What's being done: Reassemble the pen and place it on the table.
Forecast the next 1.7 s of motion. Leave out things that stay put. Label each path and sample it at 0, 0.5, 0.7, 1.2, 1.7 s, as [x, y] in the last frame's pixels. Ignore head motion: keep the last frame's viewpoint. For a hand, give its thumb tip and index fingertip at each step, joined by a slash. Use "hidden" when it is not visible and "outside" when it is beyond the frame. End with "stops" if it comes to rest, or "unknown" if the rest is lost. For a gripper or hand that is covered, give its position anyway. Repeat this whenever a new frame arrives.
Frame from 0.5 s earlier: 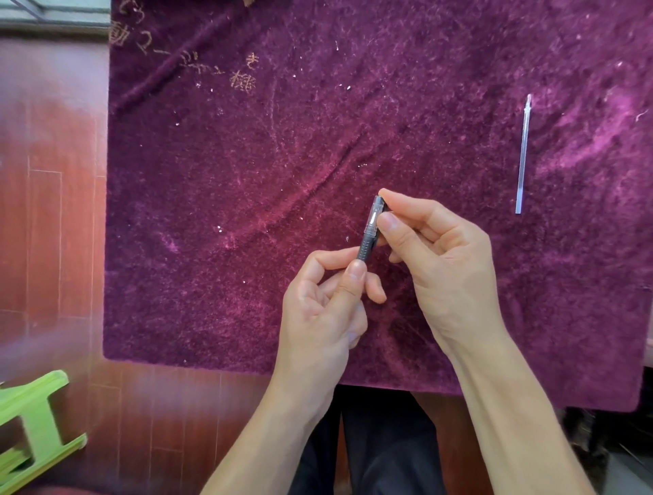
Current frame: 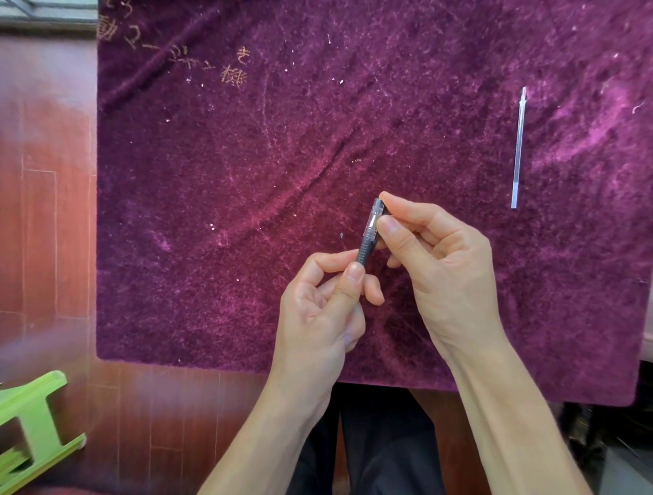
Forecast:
capped pen with black grip: [361, 261] [357, 270] [359, 259] [379, 232] [361, 159]
left hand: [354, 267]/[362, 261] [353, 277]/[361, 271] [356, 266]/[363, 261] [377, 244]/[383, 231] [365, 170]/[366, 165]
right hand: [385, 225]/[385, 203] [379, 239]/[379, 214] [374, 253]/[378, 240] [384, 217]/[390, 220] [390, 190]/[390, 189]

